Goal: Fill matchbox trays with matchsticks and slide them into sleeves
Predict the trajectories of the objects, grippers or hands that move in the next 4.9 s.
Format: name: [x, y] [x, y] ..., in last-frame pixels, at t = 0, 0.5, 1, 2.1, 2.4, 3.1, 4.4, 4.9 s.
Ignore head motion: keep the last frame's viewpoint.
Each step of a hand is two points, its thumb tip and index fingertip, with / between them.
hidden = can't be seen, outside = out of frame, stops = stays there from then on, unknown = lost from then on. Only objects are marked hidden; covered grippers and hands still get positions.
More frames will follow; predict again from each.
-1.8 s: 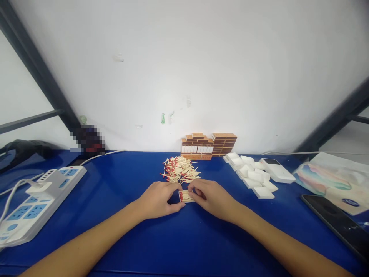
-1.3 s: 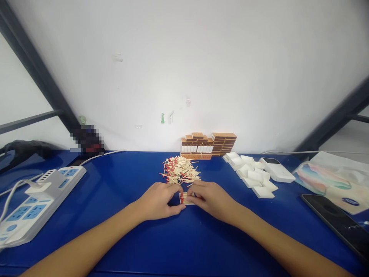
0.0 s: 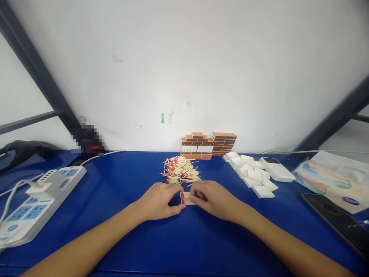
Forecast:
right hand: [192, 197]/[198, 201] [191, 199]/[197, 202] [191, 197]/[195, 199] [198, 178]/[202, 178] [200, 178]/[203, 180] [196, 187]/[195, 190] [195, 187]/[195, 188] [199, 184]/[200, 187]

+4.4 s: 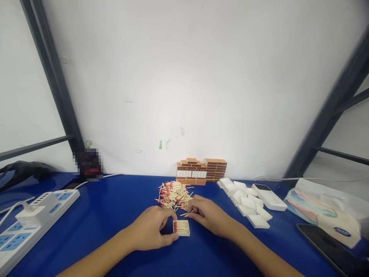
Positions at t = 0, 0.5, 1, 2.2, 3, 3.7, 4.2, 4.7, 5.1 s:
red-tipped matchstick: [185, 215] [189, 214] [188, 212] [183, 218] [184, 225] hidden hidden hidden hidden
right hand: [190, 214]/[191, 216] [195, 212]/[196, 215] [194, 213]/[197, 216] [188, 218]/[189, 219] [189, 222]/[189, 224] [189, 220]/[187, 226] [198, 204]/[197, 206] [194, 209]/[196, 210] [199, 207]/[201, 210]

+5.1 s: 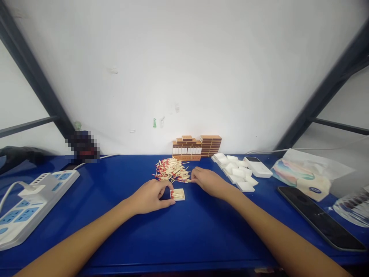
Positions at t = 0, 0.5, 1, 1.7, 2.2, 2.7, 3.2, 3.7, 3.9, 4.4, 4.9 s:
red-tipped matchsticks: [187, 181] [187, 181] [187, 180] [177, 191] [177, 191] [176, 192] hidden hidden hidden hidden hidden
right hand: [193, 179]/[195, 181] [192, 180]/[195, 183] [193, 176]/[193, 179] [182, 191]/[184, 194] [184, 190]/[184, 193] [183, 193]/[183, 196] [176, 194]/[177, 193] [177, 194]/[179, 196] [178, 194]/[180, 195] [176, 197]/[177, 198] [177, 197]/[175, 198]

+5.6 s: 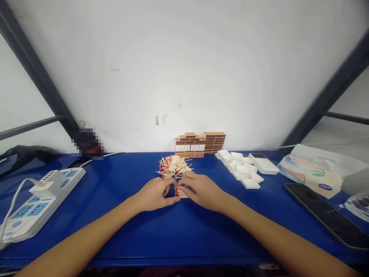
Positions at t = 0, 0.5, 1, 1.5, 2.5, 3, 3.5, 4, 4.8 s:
matchbox tray filled with matches: [181, 193] [182, 192] [181, 191] [181, 191] [179, 191] [179, 191] [180, 191] [183, 174] [184, 171]
orange-brown matchbox sleeve: [219, 133] [219, 133] [219, 133] [218, 134] [192, 150] [173, 171] [167, 163] [169, 167] [170, 171]
left hand: [178, 199]/[177, 191] [178, 199]/[178, 189] [178, 199]/[177, 189] [179, 199]/[177, 189] [177, 187]/[174, 169] [176, 180]/[174, 167] [168, 169]/[163, 161] [169, 173]/[167, 161] [169, 178]/[169, 166]
right hand: [182, 188]/[181, 190] [185, 184]/[188, 188] [186, 178]/[190, 185] [215, 135]/[218, 138] [187, 155]/[196, 153] [182, 171]/[182, 178] [185, 202]/[186, 185] [187, 181]/[188, 171] [188, 176]/[188, 167]

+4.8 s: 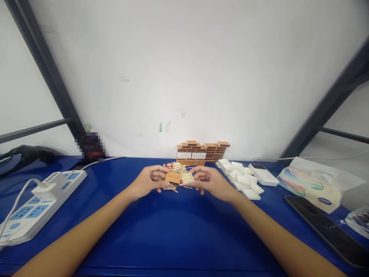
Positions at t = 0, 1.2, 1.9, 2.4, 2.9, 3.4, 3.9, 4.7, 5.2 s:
orange-brown matchbox sleeve: [173, 178] [176, 175] [178, 173] [165, 156] [172, 158] stops
white matchbox tray: hidden hidden hidden hidden hidden hidden hidden [228, 160] [183, 201]
left hand: [171, 185]/[171, 173] [172, 178]/[172, 171] [178, 182]/[178, 170] [168, 160]/[162, 155] [173, 155]/[167, 156] [171, 166]/[168, 160] [162, 175]/[162, 174] [163, 174]/[164, 169] [186, 210]/[183, 199]
right hand: [190, 184]/[190, 174] [189, 182]/[189, 173] [183, 185]/[181, 164] [185, 186]/[183, 178] [188, 188]/[184, 189] [220, 141]/[230, 144] [226, 140]/[229, 146] [221, 160]/[228, 155] [187, 190]/[193, 192]

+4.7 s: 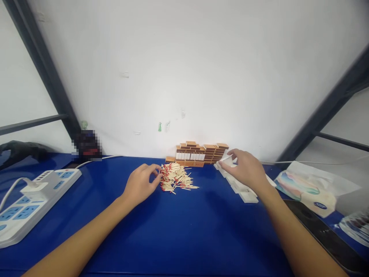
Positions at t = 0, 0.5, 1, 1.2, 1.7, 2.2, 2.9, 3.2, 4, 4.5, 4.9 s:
white matchbox tray: [227, 162] [181, 203] [181, 202] [181, 201] [180, 202] [181, 202] stops
red-tipped matchstick: hidden hidden [188, 189] [189, 189] [179, 202] hidden hidden hidden hidden hidden hidden
red-tipped matchstick: hidden hidden hidden hidden hidden hidden [186, 194] [187, 193] [186, 192] [180, 204] hidden
left hand: [161, 175]/[162, 170] [184, 213]/[182, 201] [179, 210]/[178, 201] [179, 209]/[178, 199] [180, 213]/[176, 202] stops
right hand: [221, 162]/[227, 157] [186, 192]/[192, 194] [192, 188]/[195, 190] [196, 185]/[198, 188] [181, 202]/[183, 204] [188, 192]/[188, 194] [188, 192]/[191, 194] [189, 192]/[193, 193] [190, 191]/[193, 194] [185, 198]/[187, 200] [186, 193]/[189, 198]

